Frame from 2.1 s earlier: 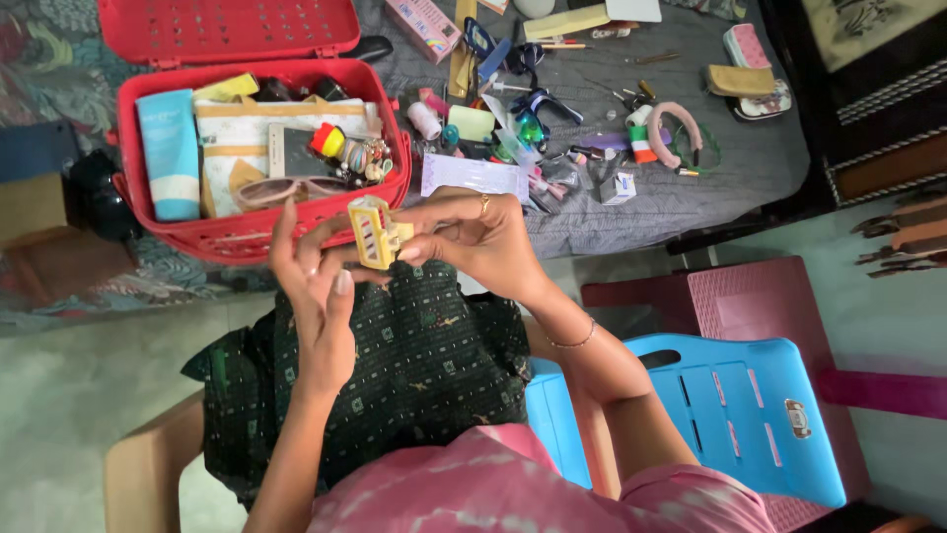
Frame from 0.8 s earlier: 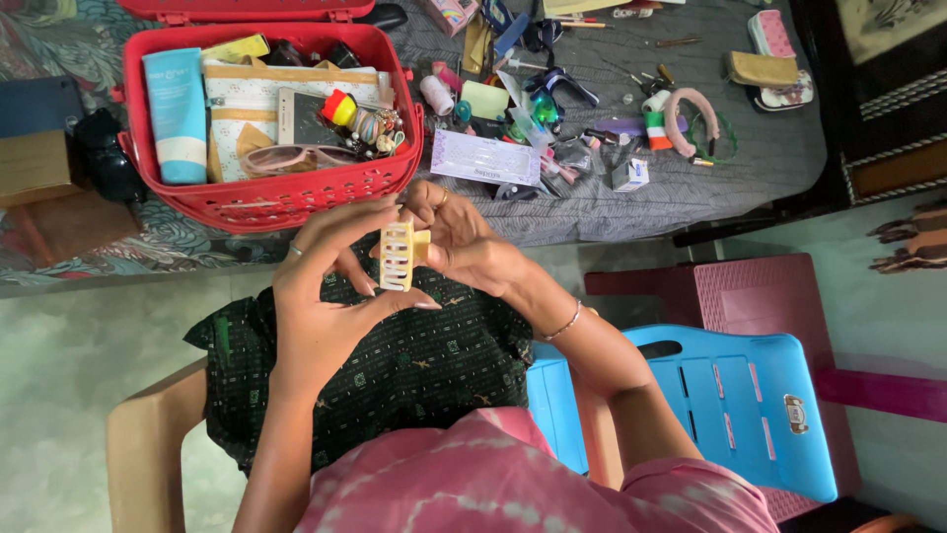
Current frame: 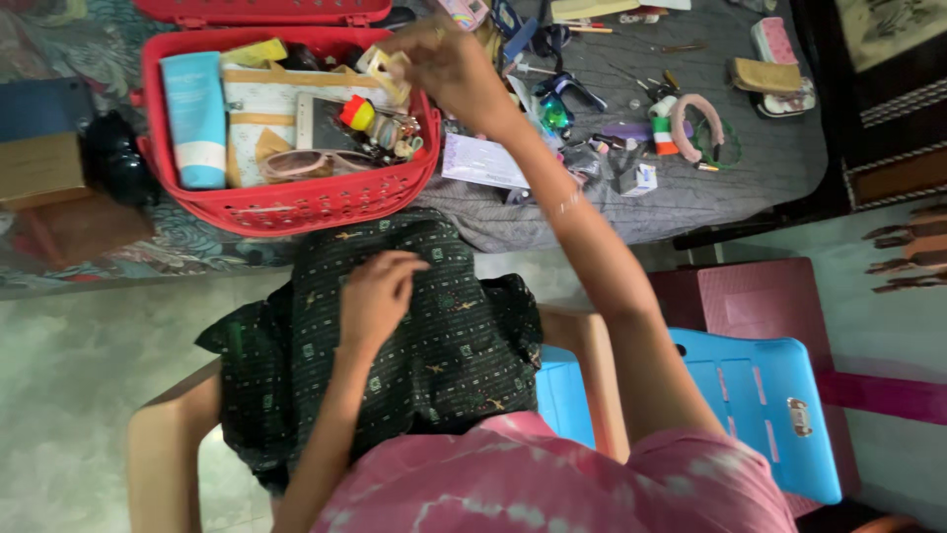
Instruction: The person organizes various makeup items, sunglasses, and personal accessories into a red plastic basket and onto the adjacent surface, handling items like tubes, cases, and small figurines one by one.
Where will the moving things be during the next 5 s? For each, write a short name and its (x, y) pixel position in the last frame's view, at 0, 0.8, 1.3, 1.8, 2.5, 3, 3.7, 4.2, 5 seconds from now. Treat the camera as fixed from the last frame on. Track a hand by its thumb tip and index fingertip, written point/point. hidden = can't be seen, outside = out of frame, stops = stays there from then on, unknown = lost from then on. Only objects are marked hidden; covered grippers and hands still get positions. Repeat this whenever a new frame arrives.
yellow claw hair clip: (383, 71) (327, 53) (365, 11) (492, 109) stops
flat lavender box: (482, 161) (482, 161) (482, 161) (482, 161) (482, 161) (499, 137) (520, 116) (501, 143) (506, 141)
right hand: (395, 71)/(388, 47) (313, 28)/(317, 20) outside/(382, 8) (496, 96)/(496, 80) (537, 121)/(535, 115) (529, 143)/(531, 123) (550, 144)/(547, 133) (553, 172)/(551, 124) (563, 178)/(570, 146)

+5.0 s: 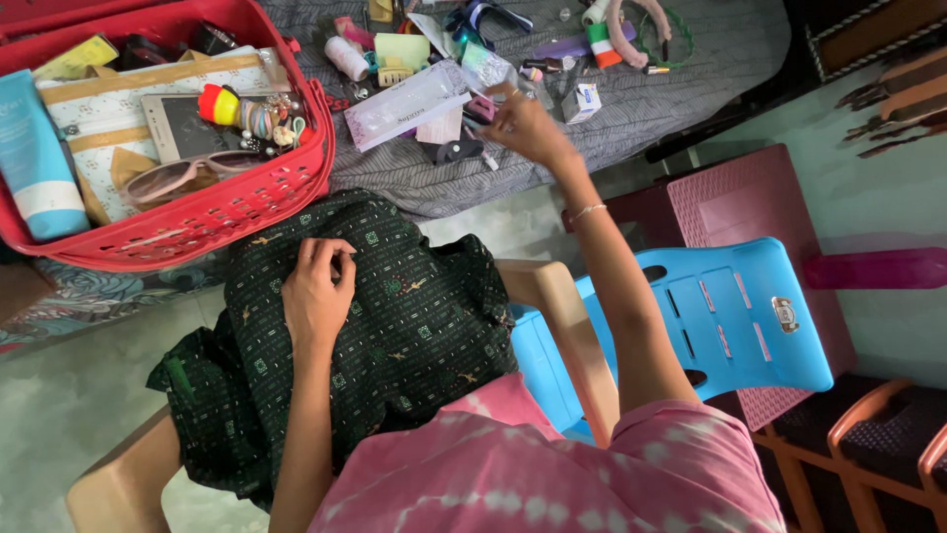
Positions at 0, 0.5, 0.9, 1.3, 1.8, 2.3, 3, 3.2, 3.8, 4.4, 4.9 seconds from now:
black sunglasses with blue-green mirrored lenses: (468, 33) (468, 33) (468, 33) (468, 33) (468, 33) (468, 33) (496, 33) (500, 22) (338, 153) (251, 214) (266, 233)
clear plastic card holder: (488, 67) (493, 69) (508, 46) (488, 36) stops
left hand: (346, 252)/(345, 251) (346, 251)/(346, 249) (346, 251)/(345, 248) (345, 249)/(345, 248) (345, 250)/(345, 248) (344, 251)/(343, 248) (342, 254)/(339, 250) (342, 252)/(340, 250) (376, 274)/(310, 201) (327, 250)/(257, 204) (255, 276)/(266, 213)
right hand: (487, 130)/(487, 93) (510, 107)/(507, 99) (521, 83)/(522, 78) (527, 83)/(535, 74) (528, 113)/(520, 77) (489, 35)/(492, 26) (523, 8)/(518, 33) outside/(515, 6) (423, 162)/(413, 164) (342, 246)/(328, 195) (301, 289)/(272, 194)

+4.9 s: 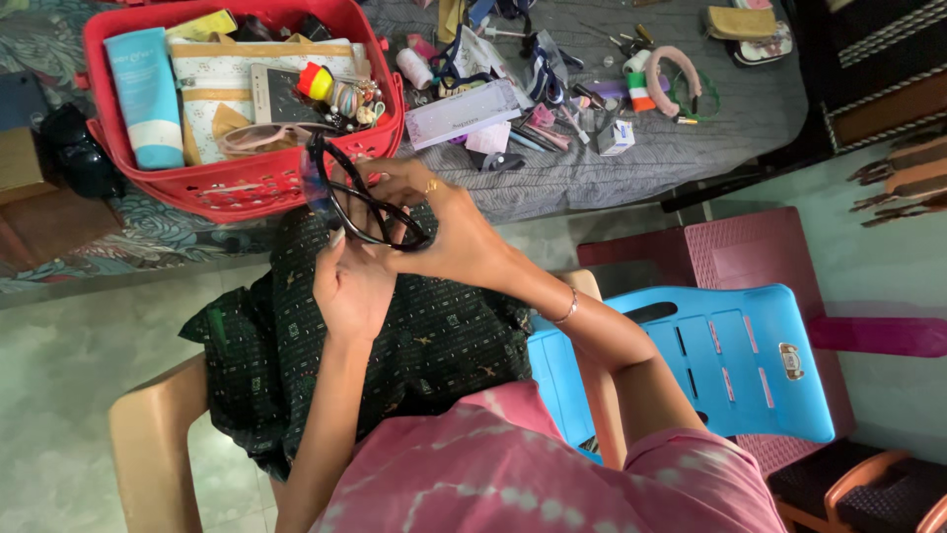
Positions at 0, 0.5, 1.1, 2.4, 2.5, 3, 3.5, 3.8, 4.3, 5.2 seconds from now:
black sunglasses with blue-green mirrored lenses: (355, 197) (305, 136) (222, 47) outside outside outside outside (359, 1) (290, 7) (244, 101)
left hand: (338, 235)/(351, 181) (334, 238)/(357, 208) (340, 236)/(367, 207) (375, 235)/(389, 213) (384, 217)/(390, 207) (342, 35)/(321, 17) (320, 12)/(303, 4) (343, 50)/(322, 33) outside (217, 139)/(191, 102)
right hand: (379, 253)/(370, 161) (361, 113)/(349, 109) (282, 50)/(273, 41) unknown

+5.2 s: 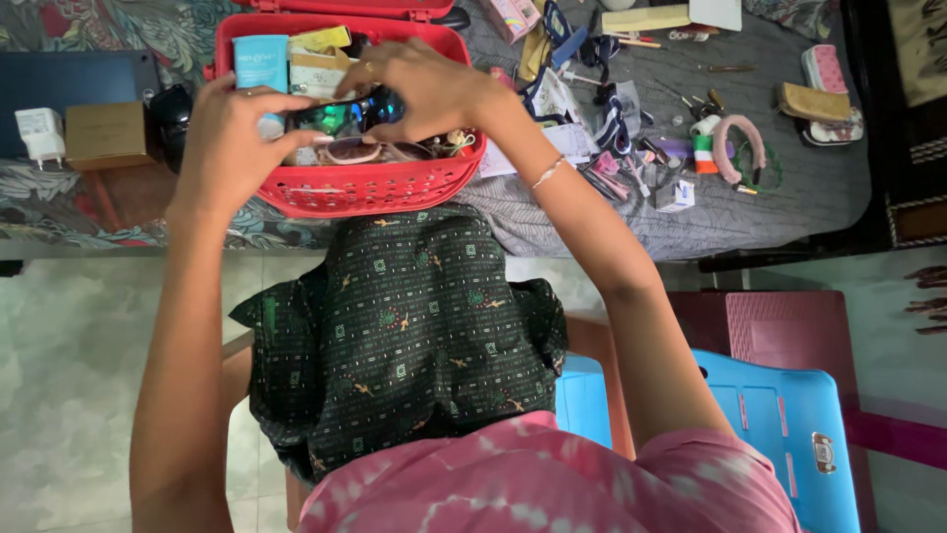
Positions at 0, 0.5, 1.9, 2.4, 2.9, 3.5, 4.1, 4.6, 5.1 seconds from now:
black sunglasses with blue-green mirrored lenses: (349, 113) (366, 31) hidden (367, 35) (380, 33) (369, 27) (385, 35) (379, 40) (380, 42)
left hand: (320, 142)/(305, 107) (309, 104)/(306, 74) (306, 106)/(302, 78) (302, 107)/(295, 76) (302, 106)/(296, 78) (304, 107)/(298, 79) (303, 109)/(298, 81) stops
right hand: (380, 135)/(347, 95) (394, 48)/(393, 22) (353, 49)/(376, 21) (394, 59)/(376, 17) (390, 39)/(392, 14) (399, 50)/(393, 29) (391, 66)/(390, 8) (391, 35)/(394, 24) unknown

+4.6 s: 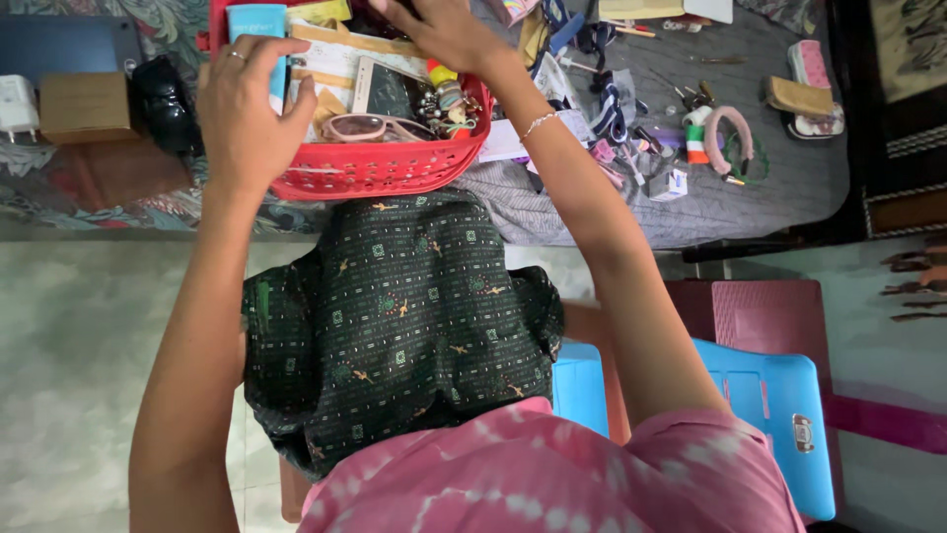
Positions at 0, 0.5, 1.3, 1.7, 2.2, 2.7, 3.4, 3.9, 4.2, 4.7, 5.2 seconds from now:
black sunglasses with blue-green mirrored lenses: (377, 18) (380, 19) (386, 21) (356, 36) (394, 23) (249, 46) (231, 61) (238, 41) (237, 35) (262, 67) (262, 67)
light blue cosmetic tube: (260, 44) (260, 44) (260, 44) (259, 65) (251, 29) (82, 19) (122, 25) (142, 36) (181, 37) (239, 11) (412, 29)
left hand: (303, 84)/(299, 56) (307, 88)/(301, 62) (298, 80)/(295, 56) (244, 56)/(249, 15) (278, 89)/(241, 25) (54, 11)/outside outside outside (151, 8)/outside (230, 10)/outside (391, 50)/(419, 17)

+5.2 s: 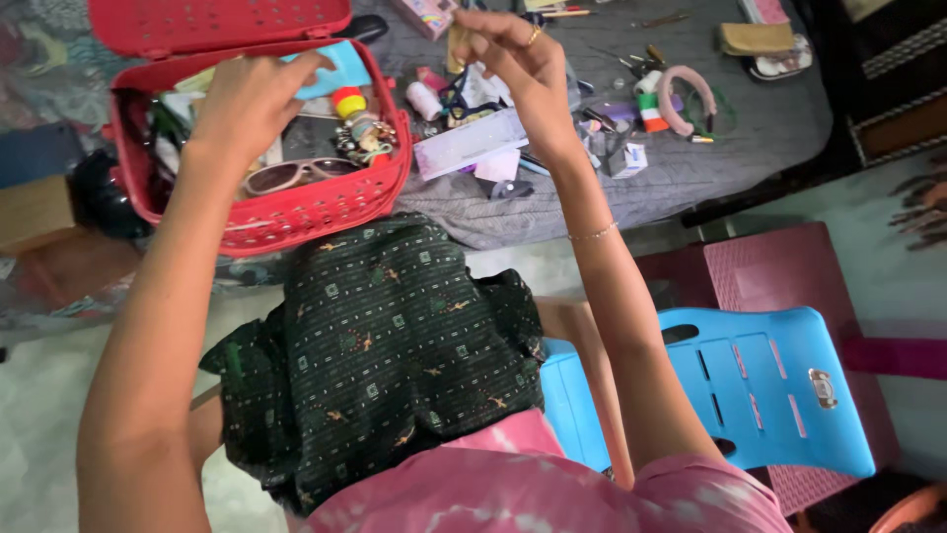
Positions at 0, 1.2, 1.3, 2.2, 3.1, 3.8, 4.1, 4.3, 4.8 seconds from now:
light blue cosmetic tube: (323, 71) (302, 68) stops
pale yellow-green notepad: hidden hidden hidden hidden (480, 100) (476, 93) (470, 39) (424, 31) (242, 130)
white ID card with navy lanyard: (479, 92) (485, 78) (484, 75) (438, 94) hidden hidden hidden hidden hidden
left hand: (304, 96)/(323, 59) (364, 303)/(366, 272) stops
right hand: (479, 47)/(462, 23) (485, 92)/(503, 73) (484, 91)/(502, 74) (442, 98)/(410, 31) (428, 17)/(444, 19) (474, 93)/(467, 73) (474, 29)/(484, 17) (444, 13)/(451, 5) (251, 124)/(225, 93)

